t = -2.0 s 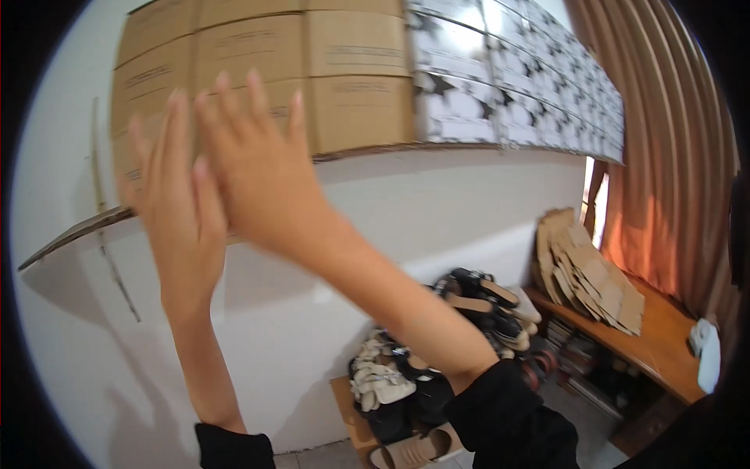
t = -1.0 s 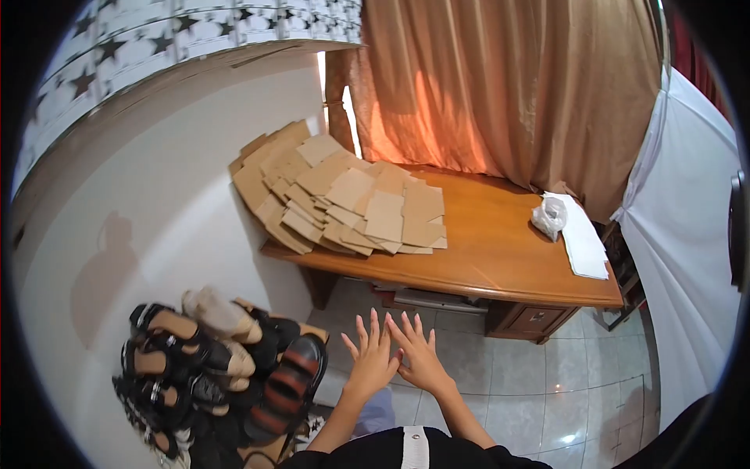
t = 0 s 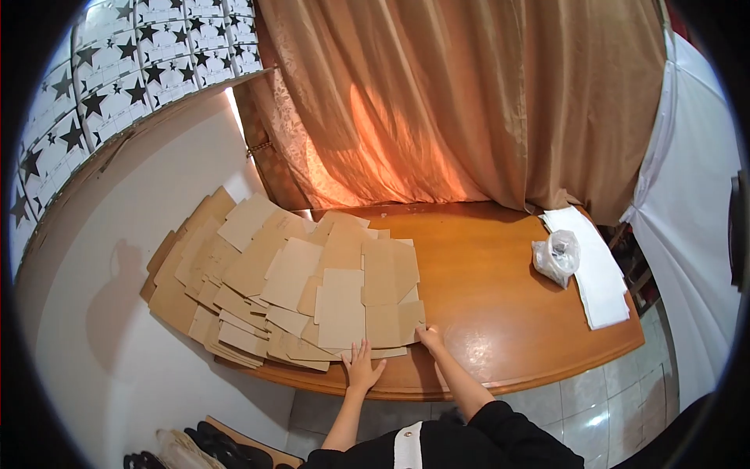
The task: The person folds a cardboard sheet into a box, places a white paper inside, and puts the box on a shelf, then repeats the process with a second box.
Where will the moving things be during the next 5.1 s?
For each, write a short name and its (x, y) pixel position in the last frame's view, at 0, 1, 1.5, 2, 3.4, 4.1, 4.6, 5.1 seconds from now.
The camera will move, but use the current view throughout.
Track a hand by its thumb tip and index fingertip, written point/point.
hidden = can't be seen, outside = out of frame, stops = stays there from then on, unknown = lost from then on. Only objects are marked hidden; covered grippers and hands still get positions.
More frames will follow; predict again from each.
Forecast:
brown cardboard shoe box: (369, 295) (509, 302) (501, 305) (506, 293) (498, 294) (501, 298) (498, 303) (496, 304)
left hand: (386, 362)/(367, 340) (484, 347)/(486, 343) (495, 348)/(496, 336) (463, 299)/(462, 290) (483, 304)/(474, 291) (476, 288)/(460, 279) (477, 298)/(460, 283) (467, 286)/(445, 282)
right hand: (415, 326)/(418, 326) (523, 332)/(519, 324) (512, 343)/(509, 338) (520, 325)/(517, 322) (514, 298)/(508, 271) (523, 291)/(533, 268) (524, 288)/(524, 273) (520, 289)/(525, 273)

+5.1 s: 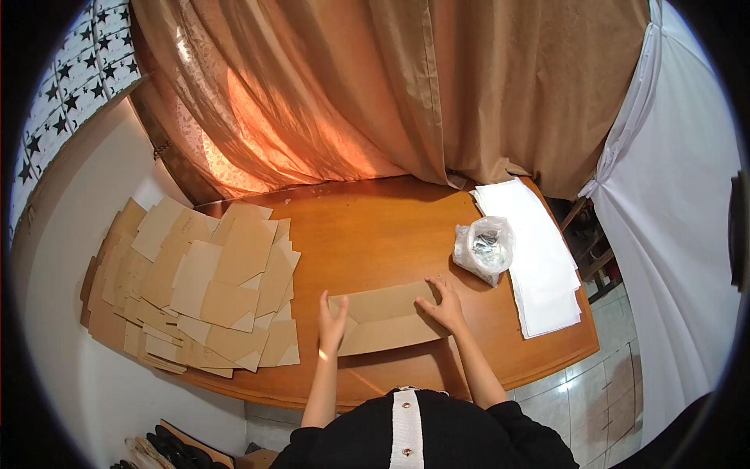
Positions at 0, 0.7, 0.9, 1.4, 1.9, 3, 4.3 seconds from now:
brown cardboard shoe box: (389, 317) (398, 297) stops
white paper sheet: (538, 258) (538, 258) (538, 258) (538, 257) (493, 298) (397, 277) (402, 312)
left hand: (347, 298)/(327, 290) (357, 363)/(353, 343) (356, 358)/(352, 350) (362, 355)/(352, 345) (406, 332)/(405, 310) (336, 253)/(338, 244) (381, 328)/(380, 302)
right hand: (419, 301)/(427, 279) (500, 321)/(499, 316) (532, 323)/(541, 313) (538, 321)/(540, 317) (463, 332)/(460, 323) (454, 299)/(449, 294) (439, 306)/(444, 287)

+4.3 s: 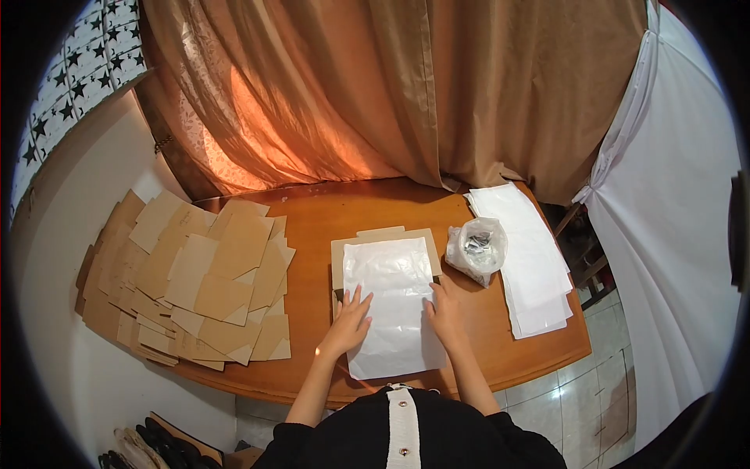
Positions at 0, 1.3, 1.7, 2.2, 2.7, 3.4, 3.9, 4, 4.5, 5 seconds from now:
left hand: (372, 322)/(371, 297) (362, 343)/(377, 315) (356, 343)/(377, 311) (389, 338)/(380, 344) (379, 334)/(378, 324) (385, 340)/(380, 329) (389, 334)/(388, 333) (394, 333)/(395, 331) (391, 339)/(386, 334) (391, 339)/(386, 336)
right hand: (430, 303)/(435, 284) (416, 323)/(408, 301) (418, 319)/(406, 300) (402, 335)/(405, 338) (410, 327)/(410, 317) (411, 307)/(409, 296) (407, 318)/(401, 314) (407, 328)/(400, 323) (446, 273)/(439, 271) (487, 244)/(486, 242)

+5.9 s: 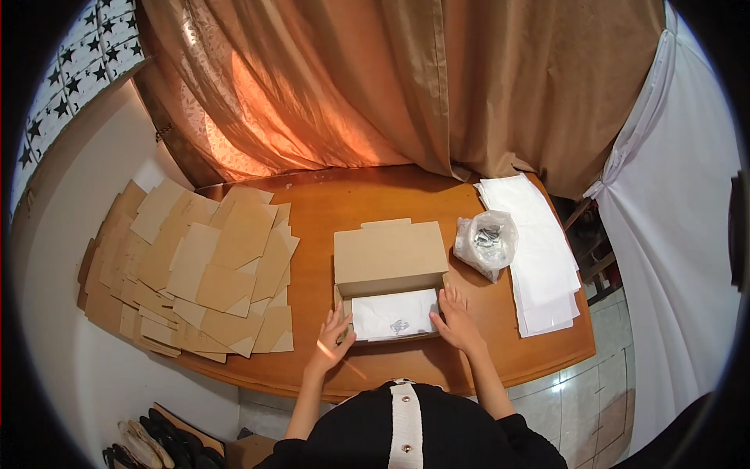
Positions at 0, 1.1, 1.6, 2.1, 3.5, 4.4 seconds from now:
brown cardboard shoe box: (393, 291) (396, 306) (393, 303) (393, 305) (253, 383) hidden
left hand: (356, 335)/(350, 314) (364, 298)/(354, 282) (384, 337)/(379, 301) (384, 338)/(380, 305) (274, 452)/(235, 434) unknown
right hand: (434, 316)/(443, 290) (447, 293)/(451, 276) (420, 333)/(420, 306) (419, 332)/(419, 314) (299, 424)/(292, 392) unknown

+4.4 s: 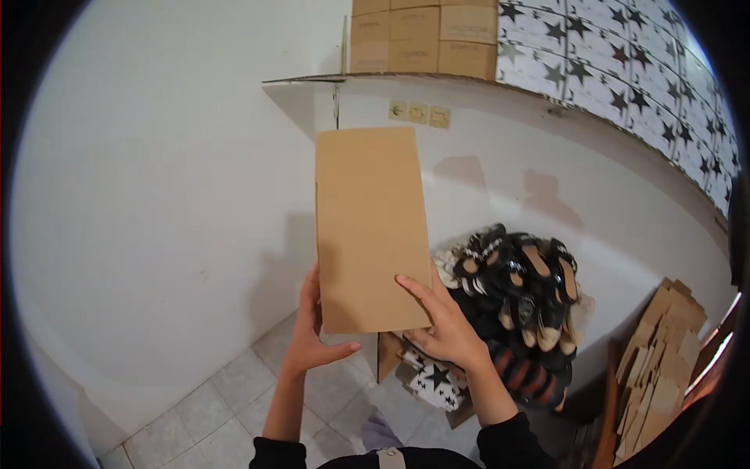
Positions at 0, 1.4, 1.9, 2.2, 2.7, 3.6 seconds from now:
brown cardboard shoe box: (373, 229) outside outside hidden hidden hidden
left hand: (360, 338)/(320, 267) outside outside (368, 6)/outside (414, 58)/(407, 30) (560, 431)/(593, 413)
right hand: (416, 327)/(400, 276) outside outside (374, 8)/outside (425, 59)/(412, 30) (557, 431)/(592, 417)

